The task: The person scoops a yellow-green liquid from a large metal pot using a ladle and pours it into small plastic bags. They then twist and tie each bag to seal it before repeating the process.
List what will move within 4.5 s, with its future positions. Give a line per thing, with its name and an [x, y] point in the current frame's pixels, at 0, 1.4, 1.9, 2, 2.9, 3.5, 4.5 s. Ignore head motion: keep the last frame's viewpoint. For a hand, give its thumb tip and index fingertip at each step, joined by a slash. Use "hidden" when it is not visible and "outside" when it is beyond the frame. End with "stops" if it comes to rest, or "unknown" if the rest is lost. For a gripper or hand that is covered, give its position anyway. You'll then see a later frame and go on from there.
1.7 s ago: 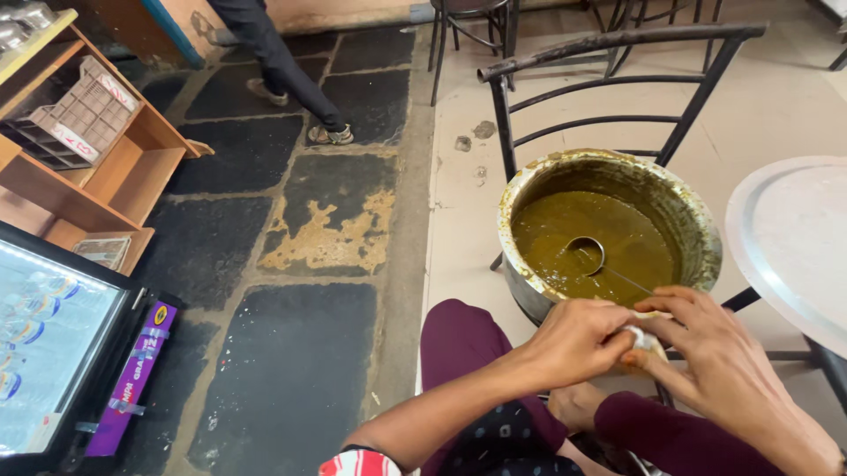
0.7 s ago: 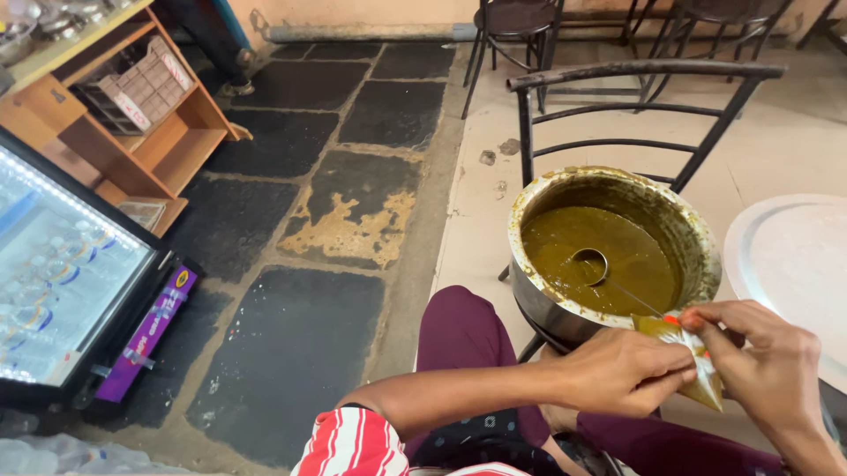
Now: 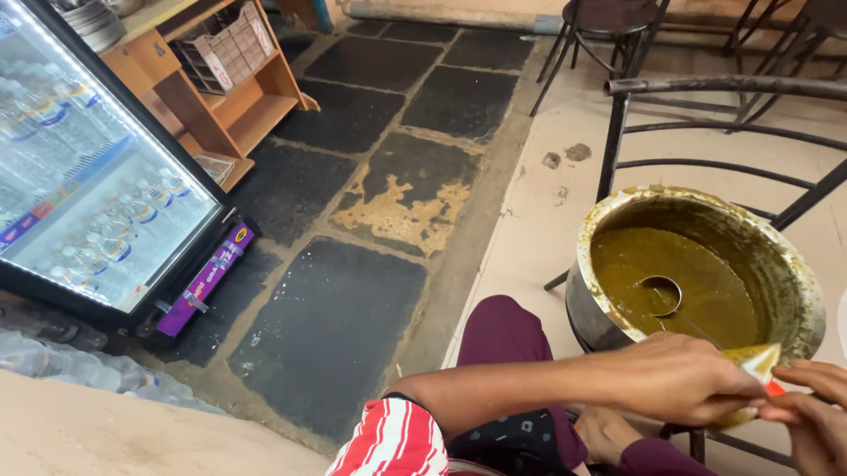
small clear plastic bag: [746, 381] [748, 419] [711, 384] [702, 375] [699, 399] outside hidden
left hand: [743, 415]/[759, 408] [724, 406]/[734, 383] [698, 391]/[710, 400] [691, 387]/[708, 397] [692, 369]/[697, 362] [623, 350]/[630, 347] [549, 352]/[555, 347]
right hand: [749, 397]/[763, 395] [761, 409]/[738, 387] [734, 418]/[731, 379] [723, 418]/[725, 386] [734, 407]/[740, 394] [823, 388]/[826, 381] outside

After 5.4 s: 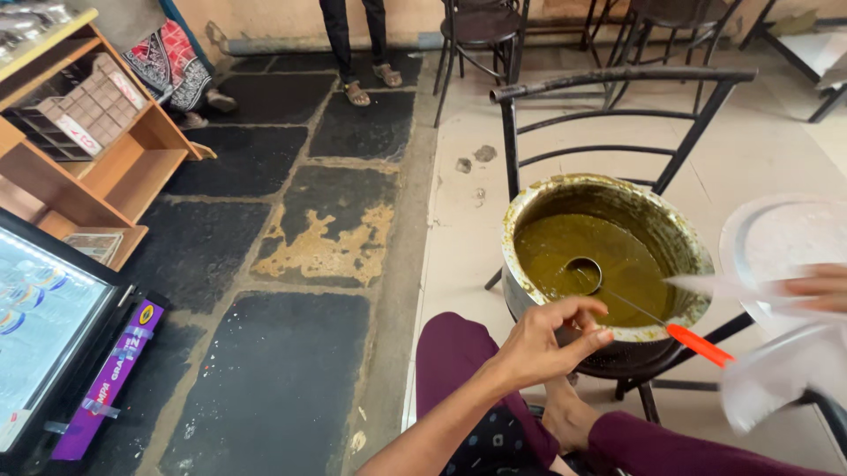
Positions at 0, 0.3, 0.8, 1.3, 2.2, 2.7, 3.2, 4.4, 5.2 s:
small clear plastic bag: [774, 350] [638, 341] [597, 307] [630, 274] [637, 258] [637, 293] [668, 269] [516, 259] [532, 230]
metal ladle with orange handle: [642, 311] [642, 311] [642, 311] [642, 311] [642, 311] [642, 311] [642, 311] [638, 291] [682, 271]
left hand: [608, 339]/[601, 311] [591, 326]/[598, 296] [545, 281]/[531, 293] [593, 262]/[584, 269] [605, 245]/[609, 246] [602, 256]/[596, 265] [622, 290]/[647, 271] [496, 273]/[502, 238] [520, 239]/[517, 207]
right hand: [670, 350]/[645, 309] [649, 331]/[628, 314] [666, 315]/[657, 290] [716, 273]/[730, 262] [680, 310]/[670, 280] [713, 314]/[711, 299] [689, 306]/[692, 273] [687, 337]/[702, 341] [782, 339]/[763, 351]

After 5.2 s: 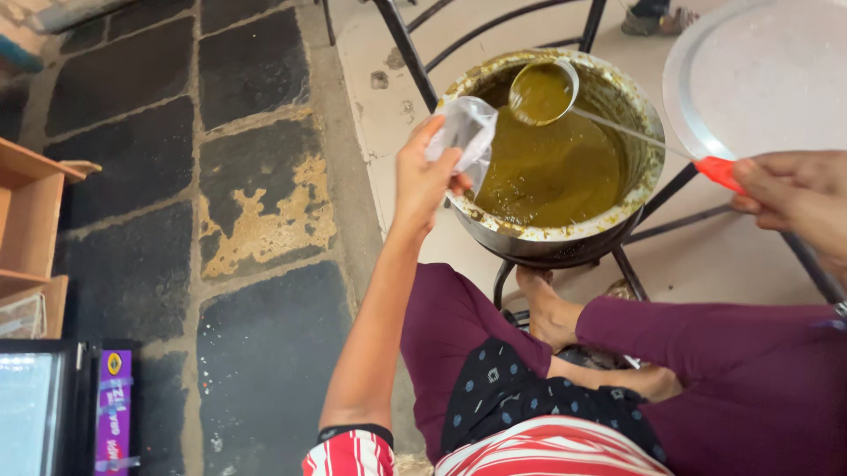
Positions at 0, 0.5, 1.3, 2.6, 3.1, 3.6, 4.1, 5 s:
small clear plastic bag: [467, 139] [537, 112] [546, 104] [525, 257] [541, 303] [497, 262] [564, 168] [571, 138]
metal ladle with orange handle: [629, 132] [676, 81] [688, 58] [614, 210] stops
left hand: [457, 155]/[443, 118] [536, 122]/[516, 82] [560, 110]/[526, 64] [494, 280]/[496, 263] [514, 298]/[523, 300] [452, 246]/[459, 221] [543, 162]/[540, 141] [481, 162]/[476, 154]
right hand: [736, 167]/[719, 182] [762, 144]/[764, 135] [778, 126]/[757, 136] [564, 226]/[554, 236] [554, 266]/[560, 259] [570, 260]/[558, 248] [627, 143]/[607, 134] [646, 150]/[618, 113]

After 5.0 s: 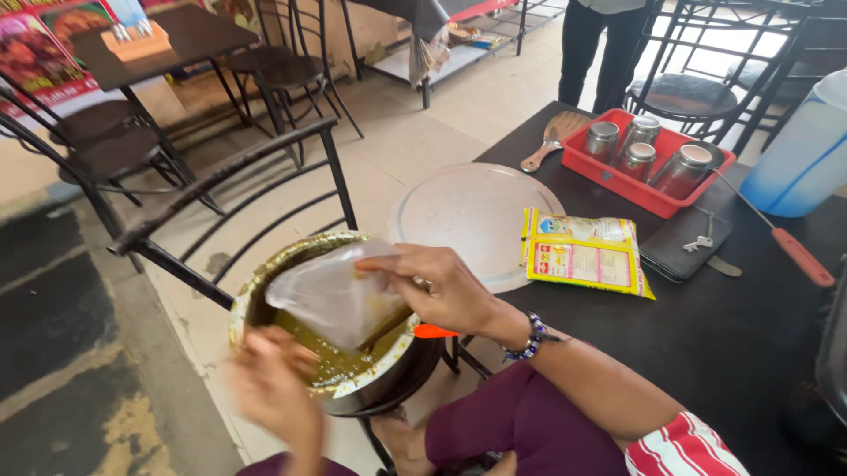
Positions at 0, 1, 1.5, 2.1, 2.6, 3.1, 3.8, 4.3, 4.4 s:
small clear plastic bag: [341, 296] [346, 293] [345, 360] [323, 404] [377, 469] outside [358, 475] [369, 462] [364, 417]
left hand: [283, 340]/[278, 334] [443, 428]/[452, 420] [320, 440]/[344, 402] [315, 417]/[321, 388] outside/[355, 459] [310, 447]/[315, 471] [313, 439]/[327, 467] [340, 422]/[352, 440] [334, 421]/[352, 432]
right hand: [400, 284]/[363, 269] [403, 281]/[363, 267] [421, 344]/[359, 340] [383, 367]/[361, 362] [417, 459]/[414, 447] [369, 417]/[380, 432] [345, 436]/[356, 457] [375, 455]/[397, 445] [368, 429]/[388, 443]

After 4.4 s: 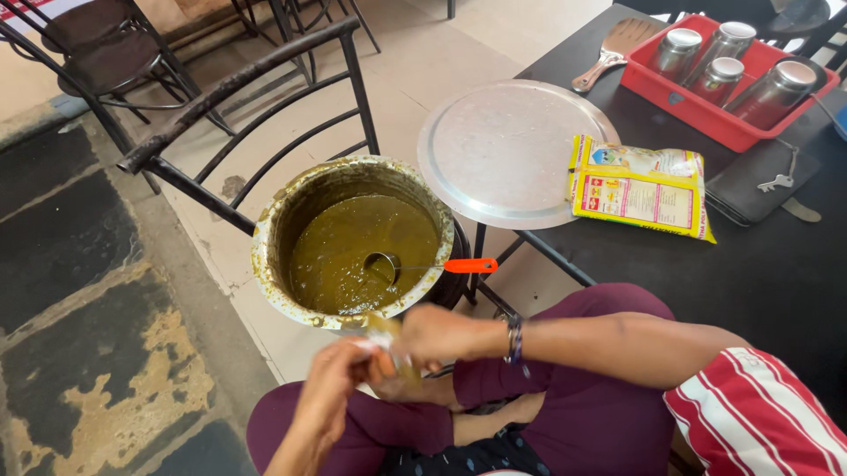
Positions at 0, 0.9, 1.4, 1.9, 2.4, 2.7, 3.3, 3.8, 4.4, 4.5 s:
small clear plastic bag: [386, 344] [388, 318] [405, 332] [410, 320] [412, 306] [390, 291] [415, 295] [404, 282] [415, 272] [411, 264]
left hand: [358, 346]/[375, 356] [385, 342]/[393, 323] [398, 331]/[396, 332] [388, 304]/[383, 282] [407, 319]/[409, 315] [382, 308]/[398, 307] [394, 294]/[399, 290] [400, 298]/[399, 288] [414, 289]/[419, 299] [398, 281]/[409, 290]
right hand: [391, 355]/[409, 368] [415, 351]/[410, 350] [403, 305]/[397, 298] [394, 277]/[396, 276] [419, 327]/[391, 306] [400, 305]/[369, 295] [412, 273]/[403, 264] [413, 281]/[404, 272] [406, 240]/[404, 234] [410, 238]/[406, 231]

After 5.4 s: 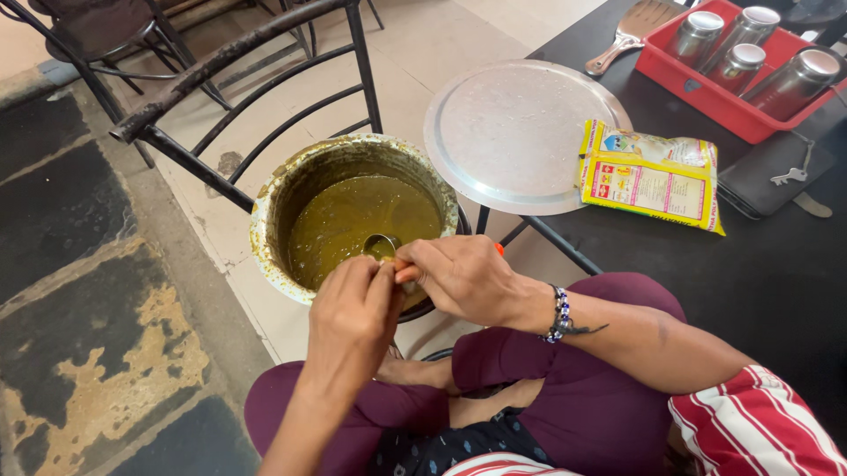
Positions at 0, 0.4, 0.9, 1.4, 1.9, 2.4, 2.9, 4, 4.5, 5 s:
small clear plastic bag: [406, 288] [416, 312] [379, 310] [363, 333] [358, 324] [816, 214] hidden hidden hidden hidden
small clear plastic bag: hidden hidden hidden hidden hidden hidden hidden [702, 151] [407, 300] [370, 346]
left hand: [397, 289]/[392, 268] [385, 297]/[382, 280] [359, 307]/[371, 295] [340, 312]/[346, 296] [329, 299]/[335, 286] [422, 356]/[422, 353] [412, 381]/[409, 377] [444, 366]/[442, 365] [358, 340]/[392, 314] [335, 345]/[334, 336]
right hand: [404, 273]/[405, 258] [387, 278]/[387, 279] [378, 312]/[357, 277] [374, 310]/[368, 286] [386, 291]/[383, 277] [811, 216]/[814, 201] outside [680, 148]/[683, 144] [421, 308]/[397, 303] [416, 354]/[420, 343]

